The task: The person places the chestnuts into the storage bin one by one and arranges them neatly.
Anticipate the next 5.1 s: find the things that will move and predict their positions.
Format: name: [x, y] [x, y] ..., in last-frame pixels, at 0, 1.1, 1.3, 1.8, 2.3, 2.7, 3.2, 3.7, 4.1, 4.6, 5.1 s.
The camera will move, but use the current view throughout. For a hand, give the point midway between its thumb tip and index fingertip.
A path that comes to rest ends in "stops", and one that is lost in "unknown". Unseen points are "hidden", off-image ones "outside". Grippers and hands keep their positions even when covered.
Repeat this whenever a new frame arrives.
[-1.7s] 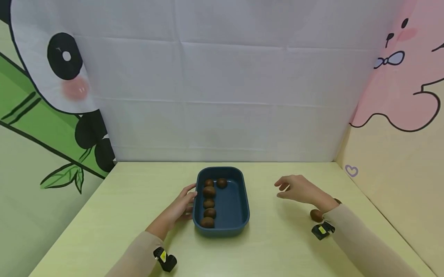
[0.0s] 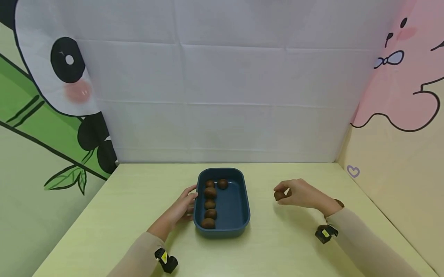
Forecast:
brown chestnut: [280, 196] [223, 191] stops
brown chestnut: [325, 230] [325, 230] [325, 230] [325, 230] [325, 230] [325, 230] [325, 230] [325, 230] [325, 230] [323, 231] [313, 223]
right hand: [270, 197] [215, 191] [214, 192] [214, 193] [215, 191] [222, 188] [252, 195] [291, 213] [311, 227] [312, 232] [302, 224]

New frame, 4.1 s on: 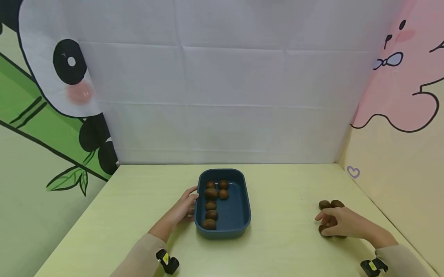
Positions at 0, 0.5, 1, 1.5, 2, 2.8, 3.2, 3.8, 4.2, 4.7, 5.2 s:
brown chestnut: [325, 231] [324, 231] [315, 223] [280, 205] [242, 197] [223, 204] stops
right hand: [312, 227] [313, 232] [303, 224] [270, 206] [232, 199] [215, 205] [215, 204] [215, 203] [223, 202] [255, 204] [299, 216]

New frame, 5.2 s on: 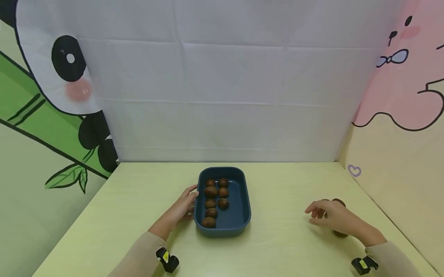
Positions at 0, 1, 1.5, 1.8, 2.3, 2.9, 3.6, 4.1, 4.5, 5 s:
brown chestnut: [341, 233] [342, 232] [333, 227] [317, 220] [275, 208] [235, 209] [224, 213] stops
right hand: [300, 216] [331, 233] [322, 227] [307, 220] [266, 208] [226, 211] [216, 216] [216, 214] [217, 213] [228, 204]

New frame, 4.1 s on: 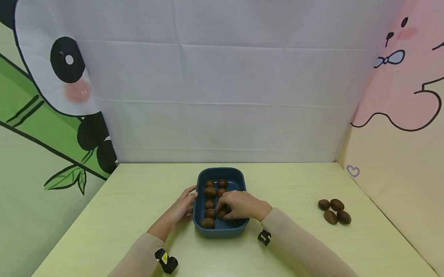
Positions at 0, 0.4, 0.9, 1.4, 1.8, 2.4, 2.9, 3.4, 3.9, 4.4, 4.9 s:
brown chestnut: [330, 217] [330, 217] [330, 217] [330, 217] [330, 217] [329, 217] [328, 217] [325, 217] [296, 209] [259, 203] [230, 215]
right hand: [215, 215] [216, 214] [227, 205] [257, 202] [294, 204] [318, 214] [317, 216] [313, 216] [286, 209] [250, 204] [223, 216]

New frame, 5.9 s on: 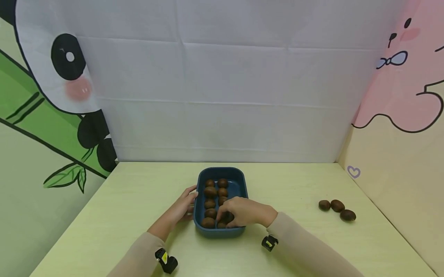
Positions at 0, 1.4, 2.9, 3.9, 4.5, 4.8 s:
brown chestnut: [348, 215] [348, 215] [353, 219] [314, 206] [260, 200] [241, 205]
right hand: [216, 224] [267, 200] [338, 217] [300, 207] [248, 203] [231, 208]

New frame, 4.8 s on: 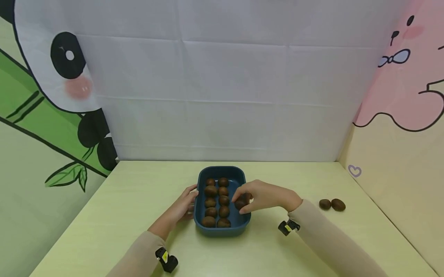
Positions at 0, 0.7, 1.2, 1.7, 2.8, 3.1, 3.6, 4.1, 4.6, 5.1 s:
brown chestnut: [241, 204] [236, 217] [235, 222] stops
brown chestnut: [325, 204] [325, 204] [325, 204] [325, 204] [325, 204] [322, 199] [320, 199] [297, 189] [258, 185] [234, 196]
right hand: [231, 208] [229, 219] [228, 223] [226, 213] [305, 201] [311, 202] [308, 201] [287, 193] [250, 191] [227, 202]

